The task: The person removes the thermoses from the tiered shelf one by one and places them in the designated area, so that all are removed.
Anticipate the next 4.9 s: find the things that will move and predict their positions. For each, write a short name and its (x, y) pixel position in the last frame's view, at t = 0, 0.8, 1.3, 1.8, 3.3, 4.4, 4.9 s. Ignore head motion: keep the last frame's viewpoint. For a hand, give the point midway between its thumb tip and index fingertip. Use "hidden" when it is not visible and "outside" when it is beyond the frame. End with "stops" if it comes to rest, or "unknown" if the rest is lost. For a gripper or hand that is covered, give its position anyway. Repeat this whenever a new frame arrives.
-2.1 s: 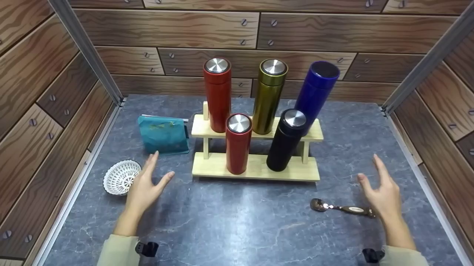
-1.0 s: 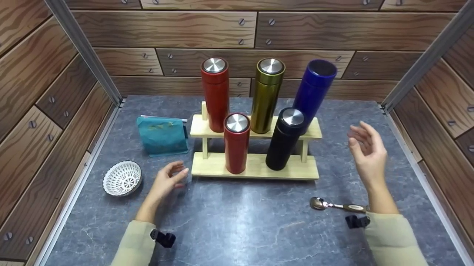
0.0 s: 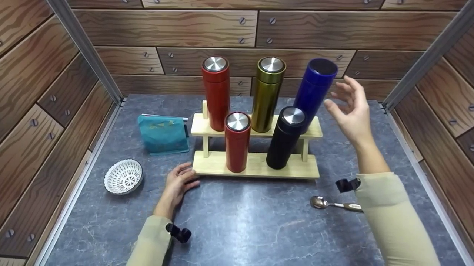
blue thermos: (313, 94) (313, 93) (311, 93) (318, 93) (354, 115) (336, 134) (331, 136)
right hand: (338, 95) (334, 81) (325, 81) (338, 81) (376, 101) (357, 121) (353, 124)

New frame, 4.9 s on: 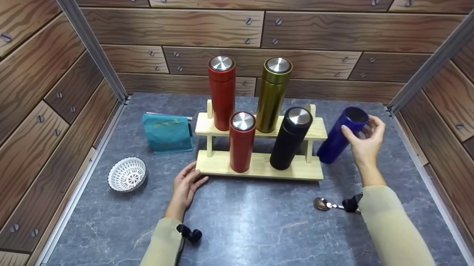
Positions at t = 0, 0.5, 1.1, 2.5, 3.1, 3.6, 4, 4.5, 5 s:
olive gold thermos: (273, 96) (273, 96) (273, 96) (273, 96) (273, 96) (272, 96) (273, 97) (288, 92) (305, 93)
right hand: (358, 126) (365, 128) (402, 120) (317, 83) (292, 76) (284, 77) (285, 78) (302, 74) (321, 75)

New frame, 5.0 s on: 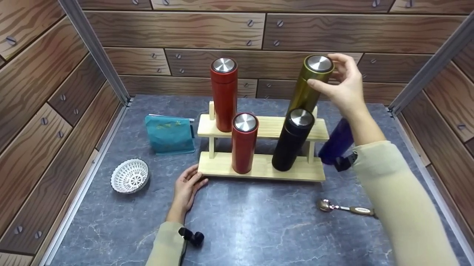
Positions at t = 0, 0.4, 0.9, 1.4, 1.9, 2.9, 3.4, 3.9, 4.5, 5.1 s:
olive gold thermos: (307, 94) (320, 96) (331, 102) (337, 108) (350, 119) (378, 139) (381, 140) (375, 138) (369, 140) (367, 140)
right hand: (323, 76) (338, 79) (349, 84) (360, 90) (373, 101) (404, 124) (405, 126) (398, 125) (391, 128) (389, 129)

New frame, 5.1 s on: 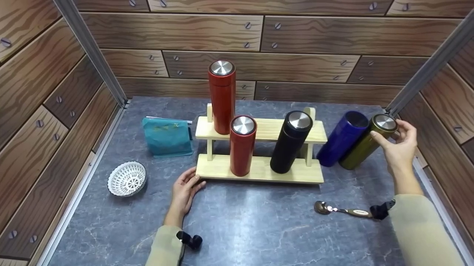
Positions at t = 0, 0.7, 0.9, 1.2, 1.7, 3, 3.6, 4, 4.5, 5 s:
right hand: (387, 131) (400, 140) (398, 142) (393, 143) (376, 142) (318, 108) (285, 92) (264, 83) (240, 79) (231, 79)

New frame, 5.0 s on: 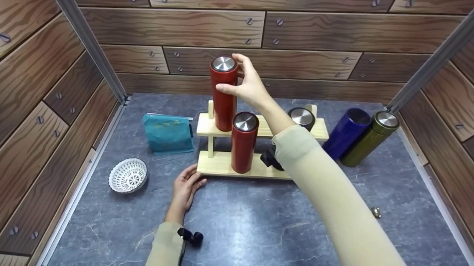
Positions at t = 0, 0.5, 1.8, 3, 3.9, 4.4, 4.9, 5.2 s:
red thermos: (224, 95) (227, 95) (282, 85) (324, 100) (347, 126) (355, 140) (361, 153) (371, 156)
right hand: (233, 76) (233, 76) (293, 65) (341, 80) (370, 107) (377, 125) (385, 139) (395, 143)

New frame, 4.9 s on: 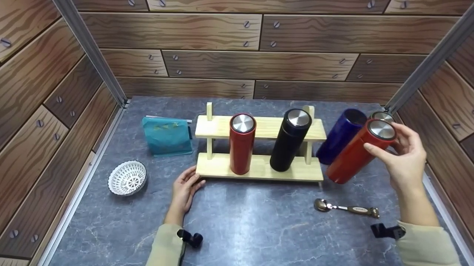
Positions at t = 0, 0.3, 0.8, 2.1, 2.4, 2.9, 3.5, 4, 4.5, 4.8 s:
red thermos: (358, 153) (369, 156) (387, 156) (393, 147) (392, 146) (387, 145) (392, 145) stops
right hand: (382, 139) (392, 143) (412, 143) (415, 133) (413, 132) (409, 132) (417, 137) (415, 147) (394, 151) (381, 149)

